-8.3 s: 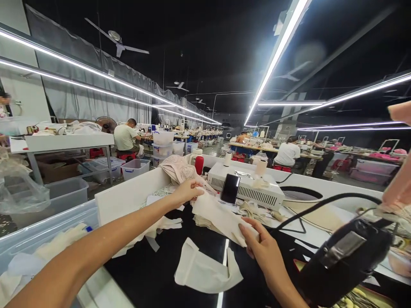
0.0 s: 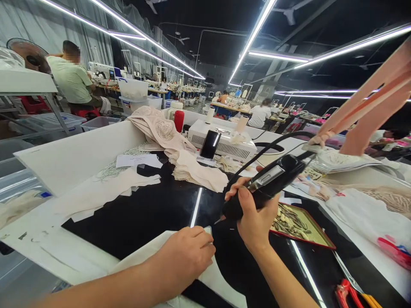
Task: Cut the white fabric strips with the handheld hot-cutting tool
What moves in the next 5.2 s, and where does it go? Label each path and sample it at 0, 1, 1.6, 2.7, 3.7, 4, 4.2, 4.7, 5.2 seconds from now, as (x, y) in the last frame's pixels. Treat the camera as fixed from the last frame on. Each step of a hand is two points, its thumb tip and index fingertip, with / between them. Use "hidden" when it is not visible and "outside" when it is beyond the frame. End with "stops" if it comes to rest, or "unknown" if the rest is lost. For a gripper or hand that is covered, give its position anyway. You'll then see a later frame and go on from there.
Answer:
black handheld hot-cutting tool: (266, 184) (264, 190) (264, 190) (264, 190) (260, 192) (265, 188) (287, 201) (300, 227) (295, 225)
white fabric piece: (161, 248) (156, 253) (154, 252) (154, 253) (154, 252) (151, 250) (143, 241) (160, 235) (160, 235)
left hand: (211, 254)/(211, 256) (210, 254)/(211, 253) (213, 256)/(211, 249) (212, 255)/(210, 251) (210, 253)/(209, 250) (207, 251)/(209, 246) (193, 237)/(198, 232) (207, 266)/(213, 278) (207, 261)/(203, 281)
right hand: (238, 185)/(252, 179) (236, 192)/(249, 177) (236, 191)/(248, 177) (236, 191)/(249, 178) (231, 192)/(243, 180) (236, 191)/(248, 177) (254, 203)/(264, 185) (264, 229)/(273, 206) (264, 232)/(273, 207)

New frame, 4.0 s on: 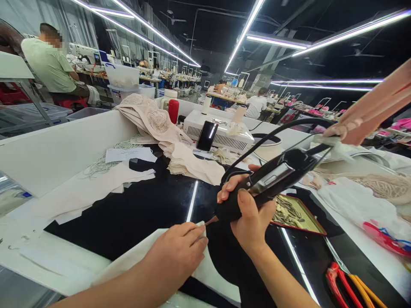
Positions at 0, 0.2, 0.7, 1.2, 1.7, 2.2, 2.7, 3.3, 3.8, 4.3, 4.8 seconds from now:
black handheld hot-cutting tool: (266, 182) (292, 197) (310, 225) (309, 225) (312, 223) (316, 224) (308, 224) (318, 232) (318, 235) (283, 214) (295, 218)
white fabric piece: (148, 248) (138, 239) (156, 233) (156, 233) (155, 232) (155, 232) (155, 233) (155, 232) (151, 230) (147, 233) (149, 233)
left hand: (206, 246)/(207, 240) (191, 232)/(196, 227) (206, 262)/(212, 273) (205, 256)/(202, 276) (210, 255)/(204, 268) (207, 254)/(205, 269) (208, 256)/(209, 268) (209, 255)/(213, 263) (197, 250)/(202, 258) (194, 250)/(197, 261) (191, 249)/(198, 261)
right hand: (237, 187)/(249, 171) (258, 200)/(267, 179) (269, 228)/(277, 202) (270, 231)/(277, 203) (272, 231)/(279, 205) (277, 230)/(282, 203) (270, 227)/(277, 204) (274, 237)/(280, 210) (275, 239)/(282, 213) (252, 217)/(261, 194) (257, 220)/(268, 197)

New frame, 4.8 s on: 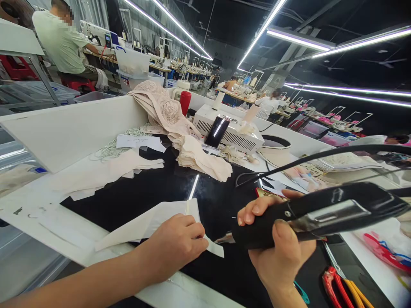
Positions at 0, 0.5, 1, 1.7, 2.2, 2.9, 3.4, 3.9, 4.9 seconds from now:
black handheld hot-cutting tool: (311, 216) (325, 222) (313, 222) (320, 221) (305, 196) (295, 201) (276, 195) (282, 202) hidden
white fabric piece: (154, 218) (154, 218) (153, 218) (157, 213) (195, 236) (175, 250) (172, 250) (171, 251) (185, 238)
left hand: (194, 236)/(200, 248) (194, 236)/(200, 247) (198, 239)/(201, 248) (198, 236)/(201, 239) (182, 243)/(183, 257) (194, 247)/(206, 233) (191, 247)/(197, 229) (192, 242)/(199, 229) (198, 242)/(203, 227)
right hand: (271, 213)/(282, 194) (282, 221)/(289, 199) (273, 224)/(281, 201) (278, 221)/(288, 201) (267, 192)/(279, 181) (262, 199)/(272, 192) (245, 196)/(254, 188) (243, 201)/(255, 194) unknown

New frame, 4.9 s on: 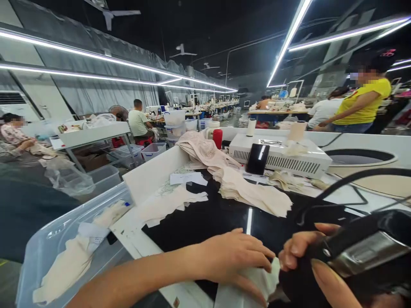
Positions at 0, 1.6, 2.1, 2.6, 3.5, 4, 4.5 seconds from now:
black handheld hot-cutting tool: hidden hidden (374, 273) (323, 205) (315, 207) (331, 218) (359, 231)
white fabric piece: (247, 289) (235, 285) (235, 293) (230, 292) (229, 290) (228, 290) (229, 294)
left hand: (266, 301)/(269, 279) (247, 261)/(252, 264) (244, 260)/(250, 267) (242, 257)/(253, 265) (241, 258)/(250, 267) (242, 260)/(249, 268) (250, 271)/(261, 278)

